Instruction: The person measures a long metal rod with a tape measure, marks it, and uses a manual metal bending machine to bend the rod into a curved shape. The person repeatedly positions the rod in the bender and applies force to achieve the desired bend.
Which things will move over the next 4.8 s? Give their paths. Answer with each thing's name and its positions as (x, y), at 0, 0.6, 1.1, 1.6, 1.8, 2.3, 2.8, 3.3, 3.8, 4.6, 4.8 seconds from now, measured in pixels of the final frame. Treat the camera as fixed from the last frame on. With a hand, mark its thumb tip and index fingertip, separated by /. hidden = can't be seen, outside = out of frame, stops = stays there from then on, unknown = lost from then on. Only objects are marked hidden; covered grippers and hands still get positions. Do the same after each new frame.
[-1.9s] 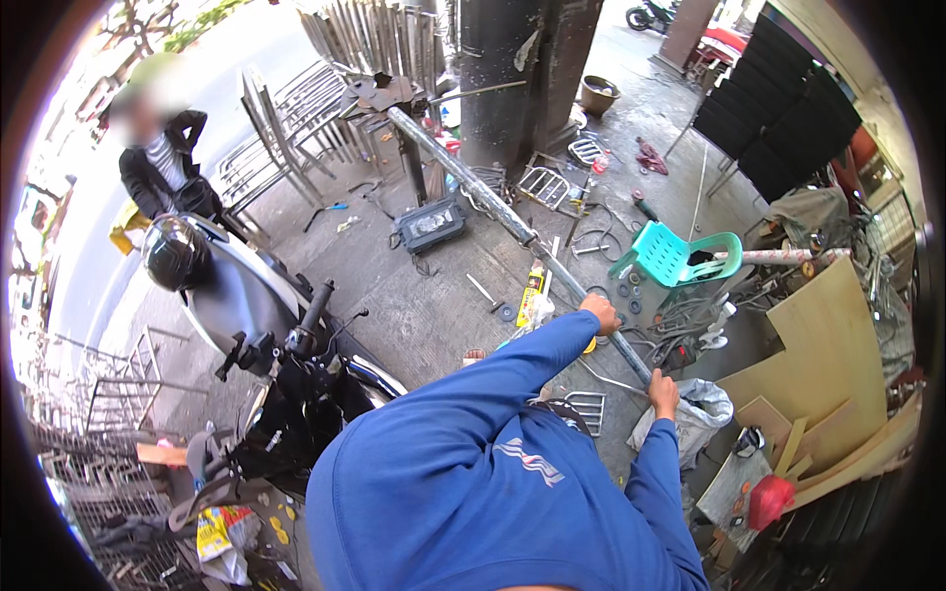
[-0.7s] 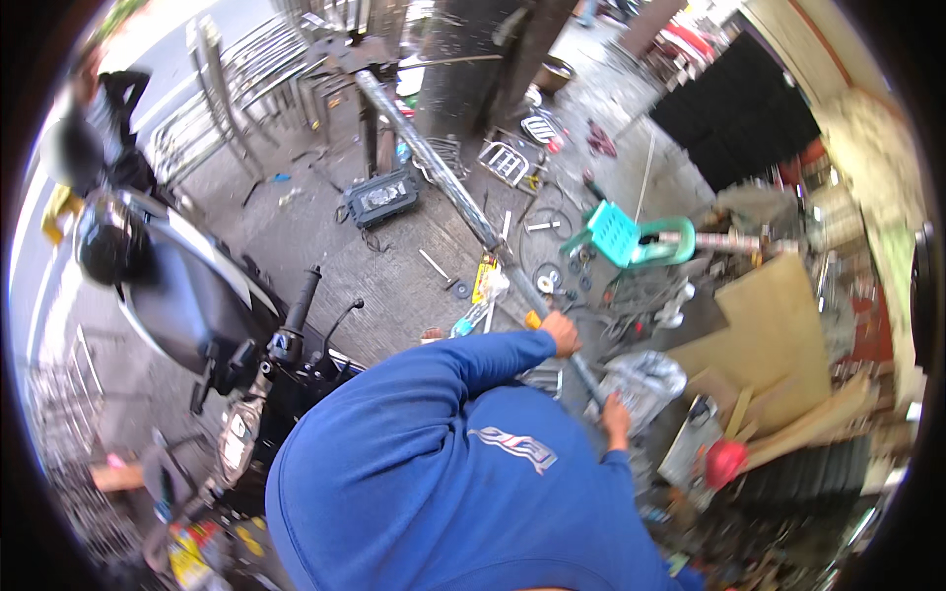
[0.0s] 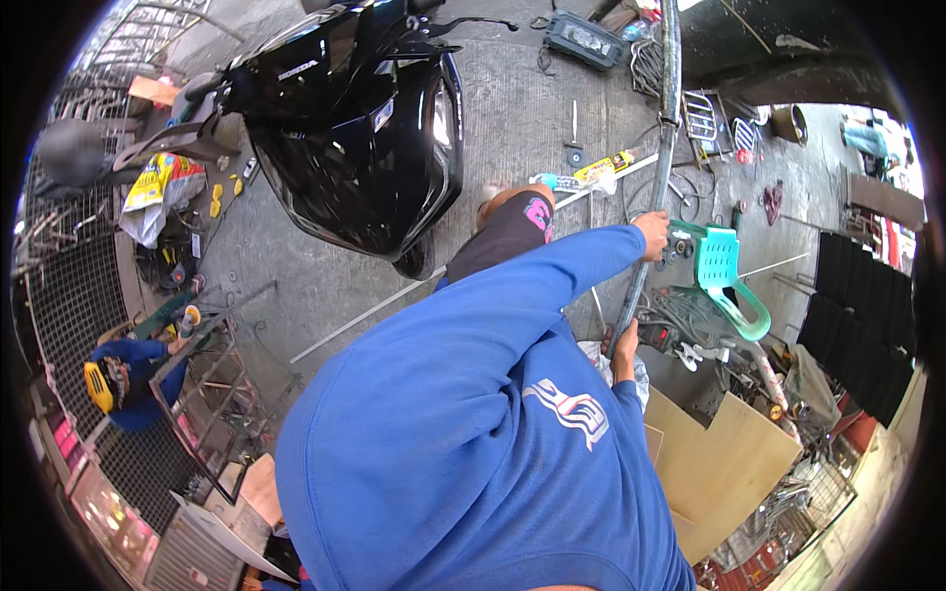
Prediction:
long metal bender lever: (670, 121) (664, 119) (655, 127) (649, 127) (654, 130) (682, 55) outside (676, 4) (690, 29) outside (669, 0)
black and white scooter: (347, 103) (347, 103) (347, 103) (347, 103) (347, 103) (347, 103) (331, 59) (334, 56) (333, 52) (355, 46) (355, 55)
left hand: (656, 259)/(649, 242) (543, 273)/(547, 260) (383, 308)/(375, 305) (460, 209)/(455, 205) (553, 133)/(537, 121) (417, 15)/(423, 32) (366, 26)/(377, 30) (334, 62)/(342, 71) (320, 67)/(328, 76) (293, 92)/(296, 105) (272, 110)/(276, 116)
right hand: (634, 317)/(612, 331) (637, 305)/(613, 317) (636, 300)/(611, 308) (644, 260)/(632, 268) (659, 240)/(652, 245) (663, 87)/(677, 79) (640, 11)/outside (640, 17)/(646, 4) outside outside (650, 4)/outside

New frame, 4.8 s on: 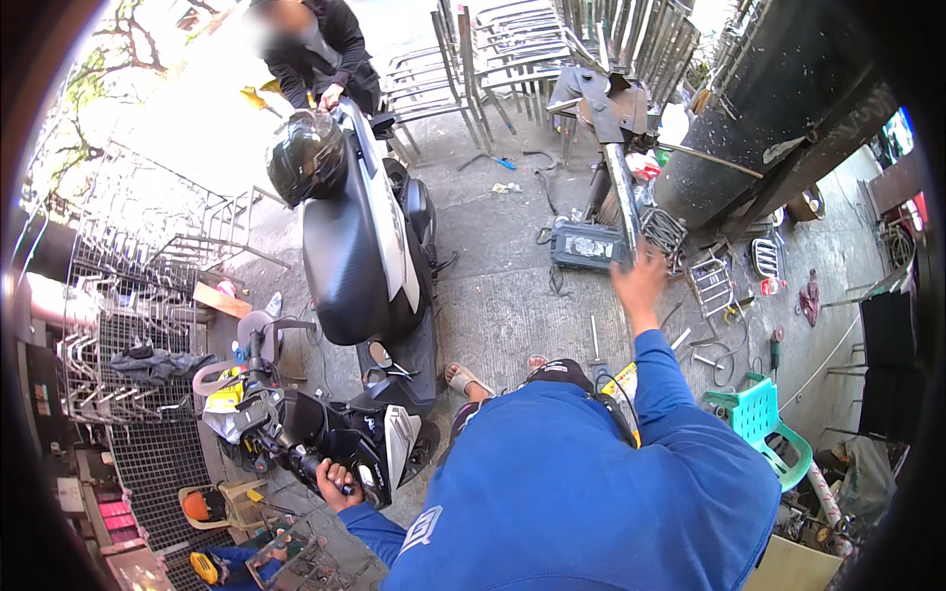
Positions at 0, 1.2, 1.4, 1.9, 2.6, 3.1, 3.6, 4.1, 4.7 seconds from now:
long metal bender lever: (633, 244) (636, 252) (631, 224) (641, 236) (634, 184) (671, 207) (680, 219) (677, 213) (674, 195)
left hand: (321, 461)/(325, 468) (323, 466)/(327, 473) (322, 467)/(328, 474) (316, 469)/(316, 475) (322, 468)/(323, 486) (318, 449)/(316, 465) (318, 454)/(317, 471) (331, 486)/(331, 501) (327, 480)/(322, 491)
right hand: (613, 264)/(640, 232) (538, 215)/(540, 184) (620, 240)/(640, 206) (629, 260)/(656, 235) (584, 141)/(607, 119) (624, 181)/(645, 170) (626, 184)/(649, 173) (626, 181)/(646, 171) (490, 137)/(473, 118)

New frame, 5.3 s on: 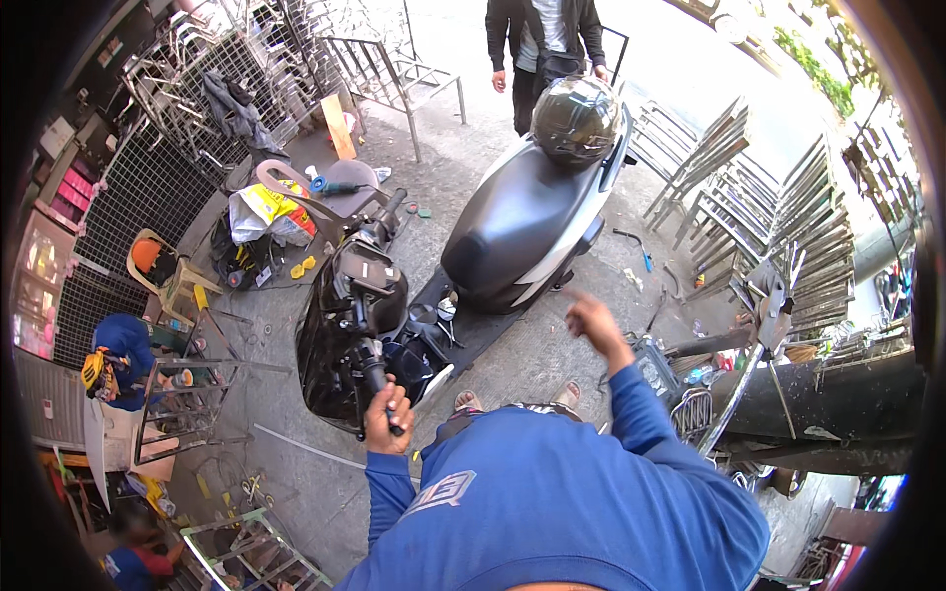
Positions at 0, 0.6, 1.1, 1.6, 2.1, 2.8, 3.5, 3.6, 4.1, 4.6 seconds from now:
long metal bender lever: (727, 406) (689, 472) stops
black and white scooter: (451, 303) (466, 313) (453, 309) (416, 328) (423, 316) (421, 322) (432, 323) (435, 323) (422, 323) (432, 329)
left hand: (387, 389)/(392, 380) (389, 383)/(391, 376) (394, 384)/(391, 379) (386, 384)/(386, 380) (385, 385)/(383, 381) (387, 384)/(383, 384) (382, 380)/(377, 384) (384, 380)/(381, 380) (382, 380)/(377, 388) (380, 377)/(370, 390)
right hand: (570, 311)/(561, 292) (673, 480)/(707, 488) (587, 549)/(609, 560) (530, 427)/(520, 409) (430, 327)/(415, 315) (455, 307)/(454, 269) (601, 279)/(589, 262) (592, 222)/(594, 221) (463, 437)/(454, 427) (500, 329)/(495, 293)

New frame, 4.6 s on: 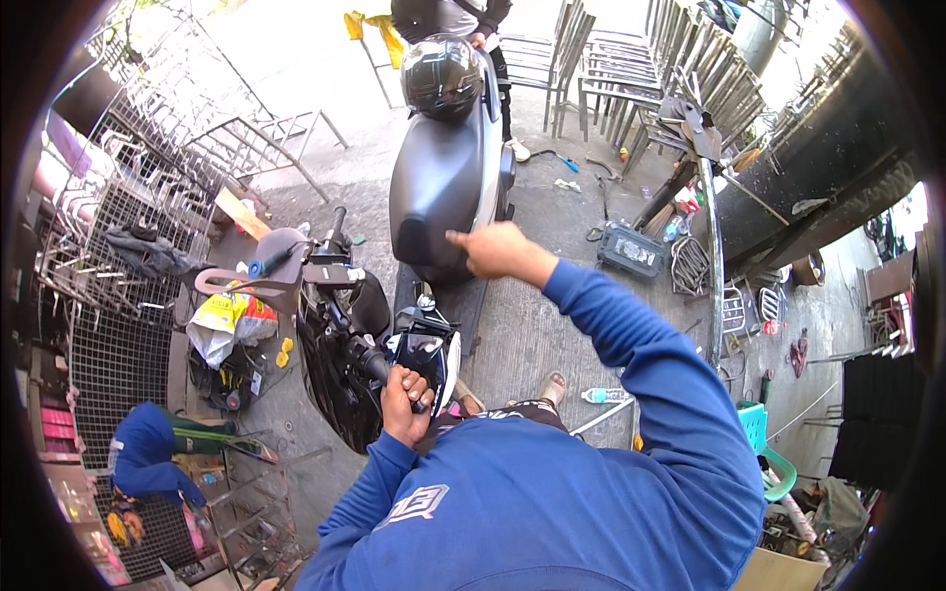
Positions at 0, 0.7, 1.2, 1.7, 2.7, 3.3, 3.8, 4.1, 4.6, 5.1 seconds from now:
black and white scooter: (421, 295) (414, 297) (412, 286) (410, 285) (412, 281) (409, 263) (407, 218) (405, 205) (402, 236) (406, 239)
left hand: (403, 367)/(402, 383) (400, 364)/(403, 379) (398, 369)/(399, 375) (404, 373)/(401, 371) (402, 374)/(398, 374) (394, 389)/(395, 386) (372, 460)/(384, 459) (367, 469)/(388, 469) (369, 472)/(369, 484) (358, 470)/(345, 487)
right hand: (478, 260)/(455, 235) (493, 284)/(477, 279) (586, 187)/(583, 184) (539, 287)/(530, 295) (495, 194)/(479, 178) (499, 119)/(498, 116) (485, 80)/(500, 83) (491, 82)/(500, 83) (505, 94)/(510, 86) (532, 95)/(536, 96)

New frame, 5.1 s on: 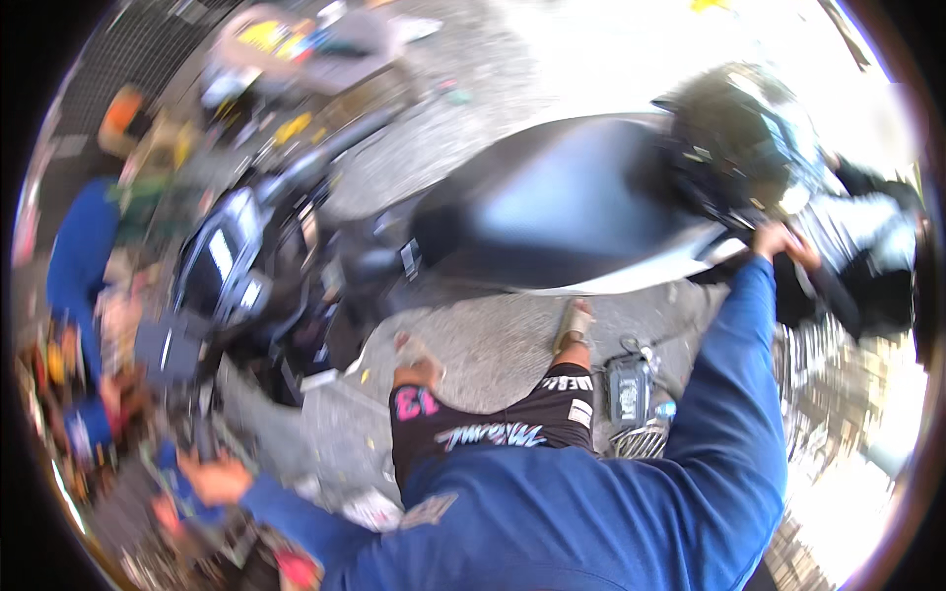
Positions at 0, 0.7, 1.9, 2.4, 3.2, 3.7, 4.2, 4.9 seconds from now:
black and white scooter: (429, 244) (413, 244) (399, 319) stops
left hand: (192, 438)/(176, 445) (137, 384)/(152, 383) outside outside (471, 587)/(486, 582) (471, 573)/(485, 561) (443, 554)/(456, 541) (525, 536)/(536, 521)
right hand: (761, 217)/(761, 222) (764, 234)/(769, 252) outside (394, 578)/(394, 581) (391, 582)/(382, 571) (371, 572)/(359, 560) (328, 539)/(318, 524) (339, 521)/(326, 509)

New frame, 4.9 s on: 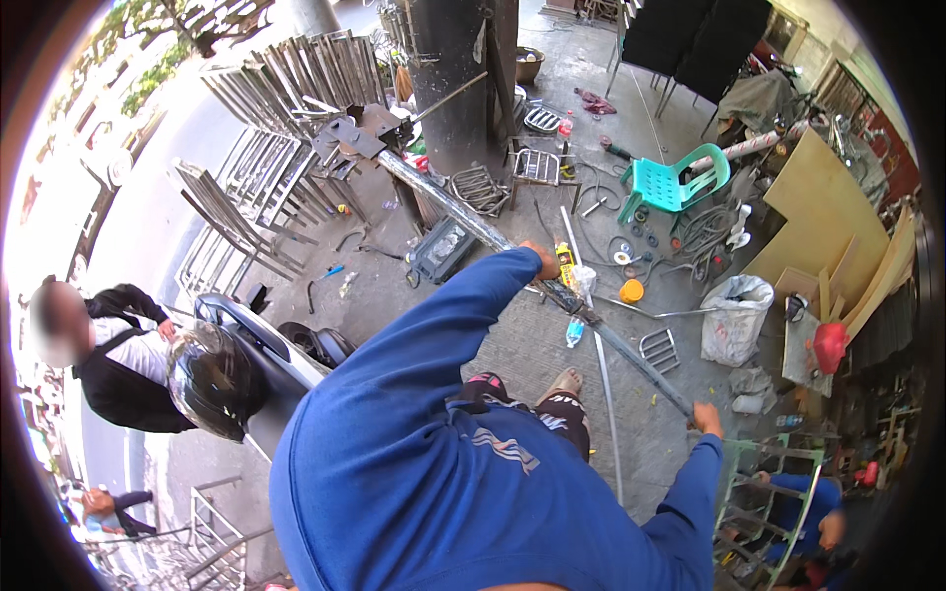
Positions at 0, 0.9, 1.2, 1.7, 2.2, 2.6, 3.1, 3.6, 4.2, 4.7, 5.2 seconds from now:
long metal bender lever: (554, 288) (540, 324) (528, 337) (527, 295) (521, 278) (525, 282) (536, 310) (524, 312) (523, 318) (471, 348) (491, 337)
left hand: (557, 270)/(544, 270) (535, 309)/(524, 306) (533, 318)/(515, 315) (549, 306)/(534, 307) (558, 305)/(546, 307) (558, 308)/(546, 310) (555, 309)/(542, 306) (503, 263)/(506, 267) (504, 252)/(495, 241) (458, 280)/(461, 272) (484, 313)/(473, 307)
right hand: (693, 405)/(694, 421) (670, 472)/(673, 485) (660, 472)/(659, 486) (661, 428)/(665, 440) (642, 391)/(643, 403) (644, 392)/(645, 404) (654, 415)/(657, 427) (633, 418)/(635, 430) (623, 451)/(629, 457) (571, 484)/(566, 499) (607, 481)/(605, 494)

